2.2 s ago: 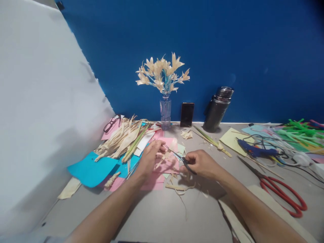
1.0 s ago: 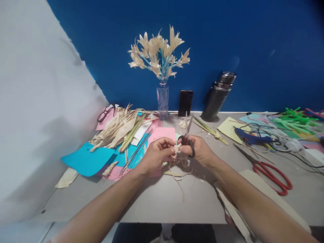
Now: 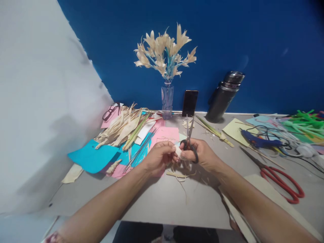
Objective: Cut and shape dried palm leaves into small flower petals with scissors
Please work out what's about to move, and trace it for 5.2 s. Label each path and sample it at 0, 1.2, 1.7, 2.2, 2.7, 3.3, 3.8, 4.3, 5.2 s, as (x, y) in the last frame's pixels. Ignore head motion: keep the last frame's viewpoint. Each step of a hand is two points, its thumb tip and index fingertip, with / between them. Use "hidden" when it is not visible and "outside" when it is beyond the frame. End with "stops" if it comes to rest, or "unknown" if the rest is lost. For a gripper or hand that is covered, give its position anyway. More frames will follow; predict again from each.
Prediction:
small black-handled scissors: (188, 140) (192, 144) (194, 141) (184, 151) (183, 154) (184, 155) (185, 155) (184, 155) (195, 137)
small pale leaf petal piece: (178, 150) (180, 154) (182, 150) (171, 139) (168, 139) (166, 138) (165, 137) (167, 138) (180, 148)
left hand: (177, 150)/(174, 151) (177, 154)/(178, 158) (178, 148)/(180, 149) (169, 138)/(165, 142) (168, 137)/(164, 141) (168, 137)/(164, 141) (169, 137)/(165, 141) (171, 139)/(166, 143) (182, 150)/(176, 151)
right hand: (180, 155)/(181, 149) (183, 157)/(186, 153) (184, 156)/(185, 150) (184, 162)/(184, 161) (181, 164)/(184, 166) (181, 165)/(190, 169) (180, 165)/(192, 170) (181, 164)/(191, 172) (183, 146)/(185, 143)

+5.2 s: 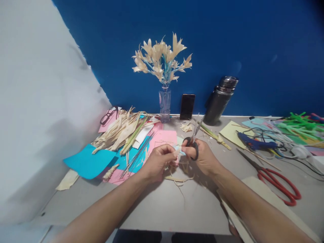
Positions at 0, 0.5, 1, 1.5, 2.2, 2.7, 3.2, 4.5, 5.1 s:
small black-handled scissors: (192, 140) (175, 155) (174, 157) (174, 157) (174, 158) (174, 158) (178, 152) (175, 158) (190, 143)
small pale leaf petal piece: (178, 152) (166, 139) (167, 141) (165, 141) (165, 141) (165, 142) (167, 139) (166, 146) (174, 157)
left hand: (180, 153)/(174, 155) (171, 143)/(166, 146) (171, 143)/(166, 146) (169, 143)/(164, 147) (170, 144)/(164, 147) (170, 144)/(164, 148) (171, 144)/(166, 146) (169, 145)/(164, 146) (176, 154)/(172, 153)
right hand: (181, 149)/(183, 146) (170, 158)/(175, 171) (169, 162)/(175, 172) (168, 163)/(176, 173) (168, 163)/(176, 173) (167, 164)/(178, 173) (171, 157)/(176, 169) (167, 161)/(176, 172) (179, 155)/(181, 150)

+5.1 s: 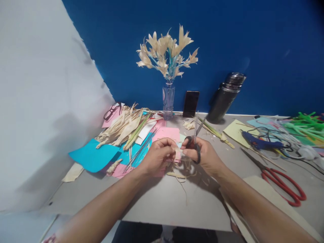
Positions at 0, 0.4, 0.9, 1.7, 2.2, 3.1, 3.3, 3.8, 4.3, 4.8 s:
small black-handled scissors: (194, 140) (190, 143) (187, 155) (190, 142) (190, 143) (180, 156) (183, 150) (185, 158) (184, 157) (192, 141)
small pale leaf petal piece: (178, 153) (176, 144) (172, 142) (175, 144) (177, 145) (169, 143) (173, 143) (169, 143) (167, 139) (176, 148)
left hand: (179, 151)/(176, 149) (178, 146)/(174, 147) (175, 143)/(170, 146) (175, 143)/(170, 144) (180, 147)/(175, 150) (171, 146)/(168, 147) (171, 147)/(169, 145) (169, 148)/(166, 146) (169, 142)/(165, 143) (176, 147)/(171, 148)
right hand: (183, 152)/(185, 146) (181, 152)/(185, 153) (185, 163)/(191, 172) (181, 155)/(183, 150) (178, 153)/(182, 150) (174, 163)/(185, 172) (177, 155)/(183, 167) (182, 168)/(191, 176) (181, 167)/(192, 175) (179, 155)/(183, 151)

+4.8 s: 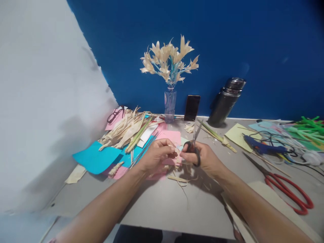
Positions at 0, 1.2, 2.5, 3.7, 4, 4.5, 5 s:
small black-handled scissors: (193, 144) (195, 147) (205, 143) (221, 126) (222, 126) (203, 136) (200, 139)
small pale leaf petal piece: (177, 151) (184, 158) (185, 150) (185, 129) hidden hidden hidden
left hand: (177, 150)/(172, 151) (187, 159)/(181, 162) (178, 151)/(177, 155) (188, 134)/(185, 129) (188, 124)/(188, 120) (167, 159)/(170, 156) (180, 182)/(180, 180)
right hand: (181, 158)/(184, 154) (183, 162)/(186, 156) (188, 153)/(192, 150) (210, 127)/(211, 131) (211, 125)/(212, 131) (196, 139)/(199, 143) (192, 142)/(196, 148)

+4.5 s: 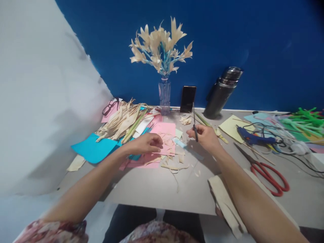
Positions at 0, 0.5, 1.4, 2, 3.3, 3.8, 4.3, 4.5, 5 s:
small black-handled scissors: (195, 128) (191, 131) (186, 133) (197, 128) (190, 131) (189, 131) (181, 138) (181, 138) (188, 133)
thin dried leaf strip: (171, 167) (173, 169) (165, 147) (165, 137) (140, 148) stops
bunch of dried leaf scraps: (172, 159) (172, 159) (172, 159) (172, 159) (177, 158) (176, 154) (167, 152) (165, 153) (164, 160)
left hand: (160, 150)/(163, 147) (171, 170)/(171, 168) (171, 149)/(167, 152) (159, 138)/(161, 139) (180, 161)/(178, 160) (177, 151)/(176, 155) (172, 141)/(169, 146) (173, 142)/(171, 147) (159, 141)/(161, 144)
right hand: (187, 131)/(191, 135) (184, 134)/(188, 139) (177, 143)/(179, 139) (185, 134)/(188, 133) (182, 135)/(186, 137) (181, 136)/(185, 137) (175, 146)/(176, 143) (175, 149)/(177, 145) (181, 138)/(185, 139)

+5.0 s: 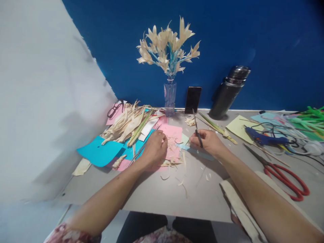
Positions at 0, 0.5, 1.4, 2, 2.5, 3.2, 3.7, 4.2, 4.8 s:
small black-handled scissors: (197, 134) (188, 140) (185, 144) (186, 141) (182, 148) (179, 140) (182, 146) hidden hidden
long yellow-green leaf: (139, 129) (139, 129) (144, 121) (151, 120) (160, 136) (163, 140) (174, 139) (179, 142) (181, 144)
left hand: (166, 142)/(168, 146) (164, 139)/(164, 142) (138, 132)/(137, 132) (152, 125)/(148, 120) (185, 148)/(183, 142) (176, 142)/(173, 137) (179, 144)/(181, 139) (180, 144)/(175, 147) (181, 145)/(175, 148)
right hand: (189, 139)/(193, 140) (183, 148)/(190, 149) (188, 149)/(191, 149) (188, 146)/(191, 148) (184, 154)/(183, 154) (183, 145)/(180, 143) (177, 153)/(178, 151) (180, 147)/(182, 152) (184, 142)/(187, 151)

